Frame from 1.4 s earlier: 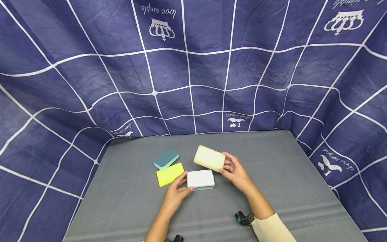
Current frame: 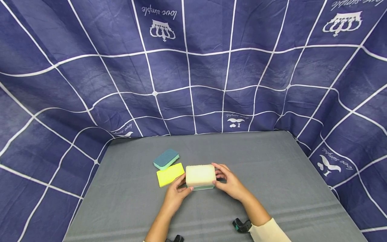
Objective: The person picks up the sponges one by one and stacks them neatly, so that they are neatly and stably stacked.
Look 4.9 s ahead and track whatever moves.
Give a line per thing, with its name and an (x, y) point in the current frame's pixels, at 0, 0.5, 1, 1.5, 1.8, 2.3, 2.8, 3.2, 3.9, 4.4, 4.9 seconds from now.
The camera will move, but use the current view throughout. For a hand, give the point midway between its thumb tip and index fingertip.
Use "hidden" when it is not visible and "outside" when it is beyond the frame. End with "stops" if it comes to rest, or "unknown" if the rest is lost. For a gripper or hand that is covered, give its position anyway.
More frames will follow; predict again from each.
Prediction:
left hand: (187, 182) (187, 182) (187, 180) (187, 177) (186, 177) (187, 177) (187, 177) (181, 174) (169, 173) (160, 174) (156, 178)

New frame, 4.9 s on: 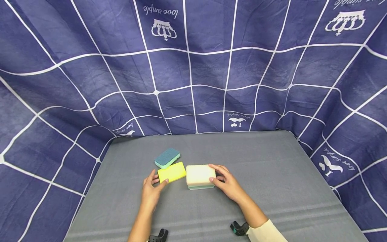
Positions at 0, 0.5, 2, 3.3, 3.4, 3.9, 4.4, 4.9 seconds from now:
yellow sponge: (172, 173) (172, 173) (172, 173) (170, 168) (170, 167) (174, 166) (183, 166) (192, 169)
left hand: (157, 177) (158, 180) (159, 179) (156, 175) (156, 174) (160, 173) (168, 173) (178, 174)

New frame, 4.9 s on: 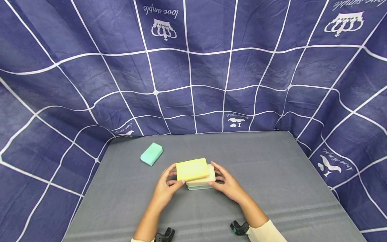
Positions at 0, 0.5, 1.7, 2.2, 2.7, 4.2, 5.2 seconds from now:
yellow sponge: (192, 169) (199, 171) stops
left hand: (178, 174) (184, 174) (186, 175) (185, 172) (185, 172) (179, 168) (155, 158)

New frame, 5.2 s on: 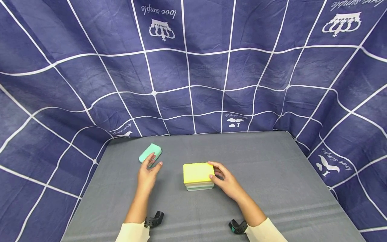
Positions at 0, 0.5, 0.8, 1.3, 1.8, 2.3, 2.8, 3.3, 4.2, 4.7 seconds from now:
teal and mint green sponge: (151, 153) (151, 154) (151, 154) (151, 154) (148, 152) (146, 151) (148, 153) (153, 153) (162, 155) (166, 154)
left hand: (154, 159) (147, 159) (145, 160) (143, 161) (141, 159) (137, 157) (138, 156) (140, 154) (148, 155) (150, 153)

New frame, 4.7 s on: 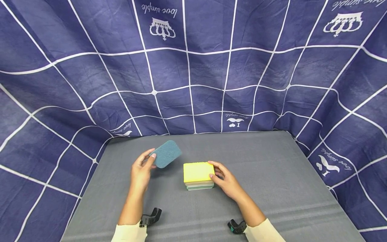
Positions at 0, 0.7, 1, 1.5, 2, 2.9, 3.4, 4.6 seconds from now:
teal and mint green sponge: (166, 154) (179, 160) (185, 163) (194, 167) (196, 169) stops
left hand: (151, 153) (163, 157) (171, 158) (180, 161) (184, 163) (185, 163) (186, 172) (186, 171)

